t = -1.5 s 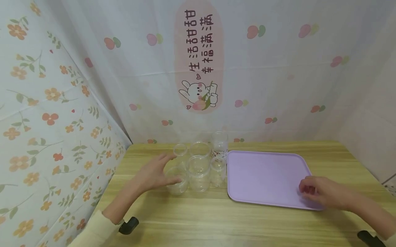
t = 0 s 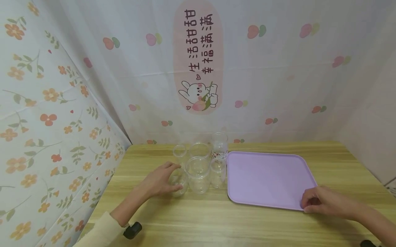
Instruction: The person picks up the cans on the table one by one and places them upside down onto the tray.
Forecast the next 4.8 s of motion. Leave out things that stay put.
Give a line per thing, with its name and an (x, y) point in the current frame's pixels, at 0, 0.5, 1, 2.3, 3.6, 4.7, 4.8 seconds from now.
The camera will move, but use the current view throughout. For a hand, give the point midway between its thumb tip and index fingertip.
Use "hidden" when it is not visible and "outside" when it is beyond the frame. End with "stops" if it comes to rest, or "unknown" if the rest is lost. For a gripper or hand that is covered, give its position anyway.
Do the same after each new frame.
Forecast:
short clear plastic jar: (178, 184) (177, 184) (176, 184) (163, 178) (160, 169) (162, 164) (163, 164)
left hand: (183, 178) (182, 178) (181, 177) (163, 168) (158, 162) (157, 158) (157, 157)
right hand: (308, 212) (308, 212) (307, 212) (313, 173) (307, 170) (304, 170) (304, 169)

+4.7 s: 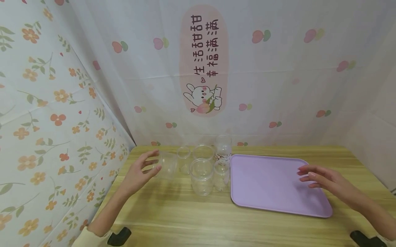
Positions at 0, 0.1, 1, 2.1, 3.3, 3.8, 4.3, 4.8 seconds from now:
short clear plastic jar: (166, 165) (167, 165) (173, 161) (179, 159) (186, 156) (189, 155) (189, 155) (185, 156)
left hand: (161, 159) (161, 158) (166, 155) (172, 153) (179, 151) stops
right hand: (308, 173) (308, 173) (302, 170) (294, 166) (282, 162) (278, 160) (276, 160) (282, 159)

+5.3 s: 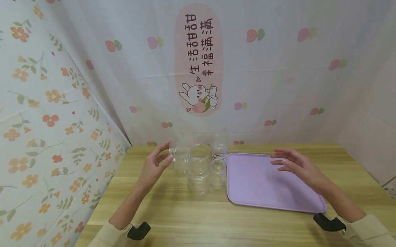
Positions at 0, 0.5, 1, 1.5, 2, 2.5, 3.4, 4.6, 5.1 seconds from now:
short clear plastic jar: (181, 155) (184, 155) (186, 154) (187, 155) (190, 155) (192, 155) (201, 152) (231, 154) (233, 153)
left hand: (173, 150) (176, 151) (178, 151) (179, 151) (183, 151) (185, 152) (193, 148) (223, 148) (225, 148)
right hand: (282, 156) (280, 156) (276, 155) (274, 155) (270, 155) (265, 155) (260, 154) (239, 152) (238, 153)

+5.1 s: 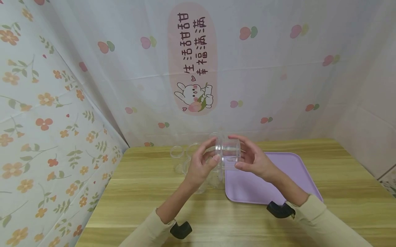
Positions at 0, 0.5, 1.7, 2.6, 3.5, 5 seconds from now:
short clear plastic jar: (229, 151) (231, 151) (246, 157) (260, 157) (269, 156) (286, 157)
left hand: (221, 147) (218, 152) (207, 166) stops
right hand: (234, 151) (236, 151) (251, 155) (267, 155) (278, 154) (295, 153)

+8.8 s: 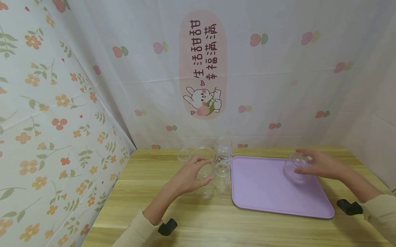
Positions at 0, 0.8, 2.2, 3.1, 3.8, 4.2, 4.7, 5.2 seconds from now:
tall wide clear plastic jar: (205, 182) (205, 182) (205, 181) (205, 181) (201, 179) (197, 175) (190, 172) (187, 160)
left hand: (214, 171) (214, 171) (214, 173) (214, 172) (208, 170) (199, 165) (187, 161) (173, 150)
right hand: (299, 162) (298, 164) (302, 158) (308, 156) (309, 157) (310, 155) (315, 152) (320, 147)

